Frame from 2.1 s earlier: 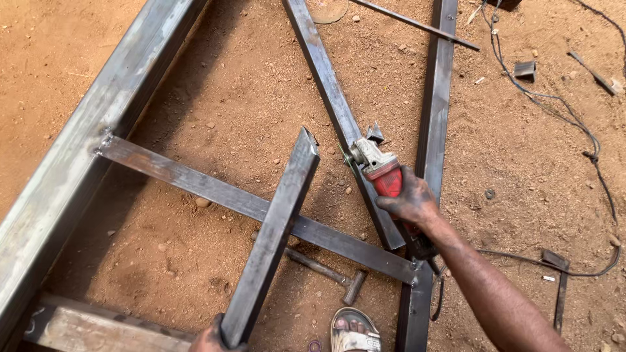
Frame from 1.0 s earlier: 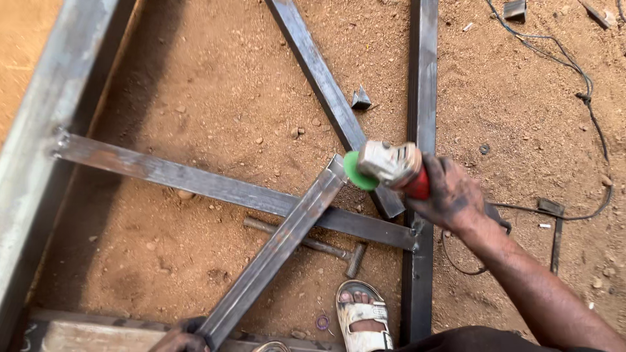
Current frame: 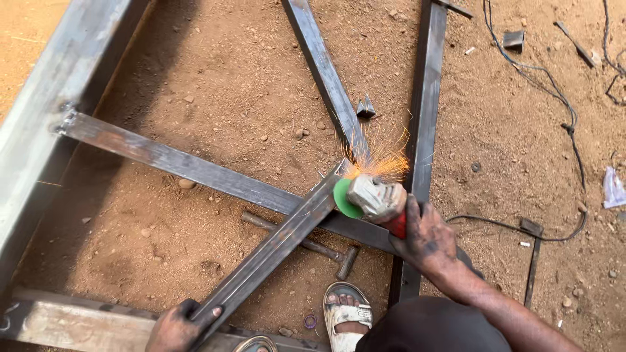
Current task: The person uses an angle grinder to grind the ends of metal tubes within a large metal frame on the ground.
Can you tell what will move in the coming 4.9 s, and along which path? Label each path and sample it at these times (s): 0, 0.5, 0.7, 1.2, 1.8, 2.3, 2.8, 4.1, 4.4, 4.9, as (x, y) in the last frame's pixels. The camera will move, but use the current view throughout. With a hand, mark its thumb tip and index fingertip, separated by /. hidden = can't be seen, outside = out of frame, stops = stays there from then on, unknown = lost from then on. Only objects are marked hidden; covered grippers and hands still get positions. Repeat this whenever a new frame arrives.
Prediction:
red and black angle grinder: (396, 221) (388, 217) (387, 216) (392, 223) (391, 222) (394, 227) (408, 229) (390, 227) stops
right hand: (394, 237)/(412, 194) (384, 238)/(408, 191) (385, 236)/(406, 192) (386, 242)/(411, 199) (385, 242)/(412, 198) (387, 247)/(415, 204) (395, 243)/(421, 201) (381, 246)/(409, 201) stops

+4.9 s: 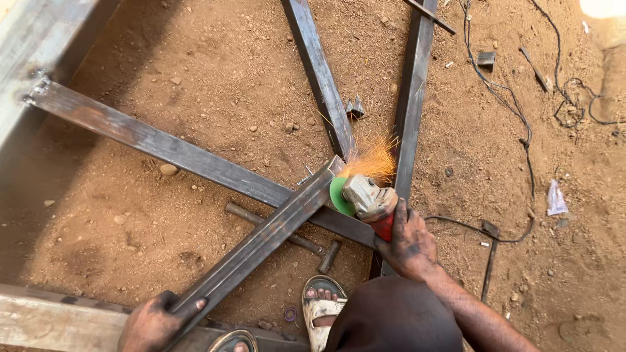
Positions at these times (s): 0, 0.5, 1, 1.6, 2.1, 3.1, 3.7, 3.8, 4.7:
red and black angle grinder: (383, 224) (379, 221) (386, 225) (394, 232) (385, 222) (375, 219) (389, 232) (390, 231) (382, 230)

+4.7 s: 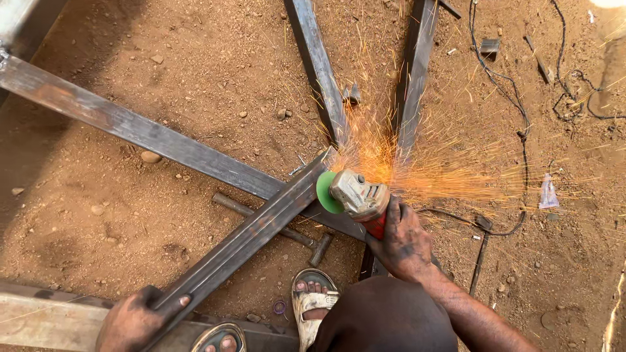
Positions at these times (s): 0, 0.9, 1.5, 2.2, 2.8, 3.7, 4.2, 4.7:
red and black angle grinder: (376, 221) (377, 217) (379, 220) (378, 213) (377, 211) (384, 218) (388, 211) (413, 222)
square steel tube with mitred end: (240, 246) (243, 247) (242, 248) (246, 246) (248, 245) (241, 247) (248, 247) (223, 240)
left hand: (185, 296)/(161, 305) (190, 298)/(164, 305) (187, 299)/(164, 305) (190, 300)/(167, 306) (194, 299)/(171, 301) (180, 312)/(163, 306) (185, 309)/(165, 309) (178, 313)/(148, 287)
right hand: (368, 240)/(395, 193) (369, 237)/(399, 193) (373, 240)/(401, 193) (371, 235)/(402, 188) (372, 233)/(402, 187) (373, 235)/(403, 194) (380, 227)/(407, 185) (395, 227)/(409, 208)

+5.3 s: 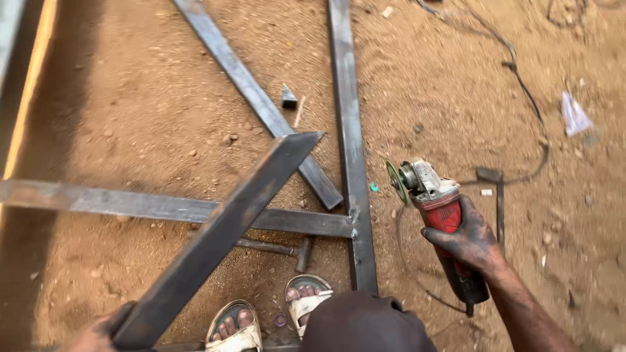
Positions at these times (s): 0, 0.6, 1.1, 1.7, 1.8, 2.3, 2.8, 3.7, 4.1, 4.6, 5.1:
red and black angle grinder: (444, 221) (462, 261) (452, 243) (442, 242) (442, 242) (437, 234) (431, 234) (447, 253) (467, 267) (419, 263) (406, 281)
square steel tube with mitred end: (210, 242) (233, 263) (241, 260) (243, 258) (244, 258) (247, 250) (247, 250) (245, 251) (239, 256) (229, 272) (235, 278)
left hand: (155, 345)/(157, 301) (152, 307)/(165, 273) (180, 299)/(172, 260) (182, 295)/(172, 268) (184, 293)/(174, 266) (185, 286)/(173, 258) (187, 285)/(177, 254) (184, 281)/(177, 252) (186, 282)/(156, 270) (180, 307)/(168, 274) (177, 319)/(168, 285)
right hand: (426, 231)/(445, 200) (441, 275)/(460, 237) (442, 264)/(440, 226) (436, 261)/(428, 228) (436, 260)/(428, 228) (432, 253)/(430, 221) (427, 252)/(422, 217) (442, 274)/(440, 239) (451, 280)/(464, 245) (410, 274)/(425, 237) (393, 288)/(416, 256)

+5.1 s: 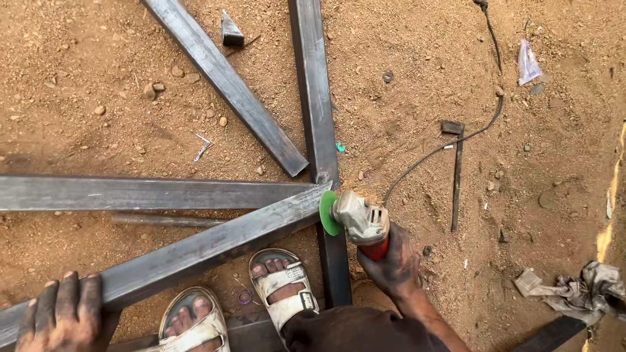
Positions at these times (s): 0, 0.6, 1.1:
red and black angle grinder: (375, 244) (399, 222) (375, 197)
square steel tube with mitred end: (181, 257) (174, 257) (142, 265)
left hand: (114, 309)/(92, 275) (119, 304)/(91, 259) (321, 287)/(358, 267)
right hand: (361, 251)/(387, 220) (388, 221)/(402, 200) (386, 187)/(368, 176)

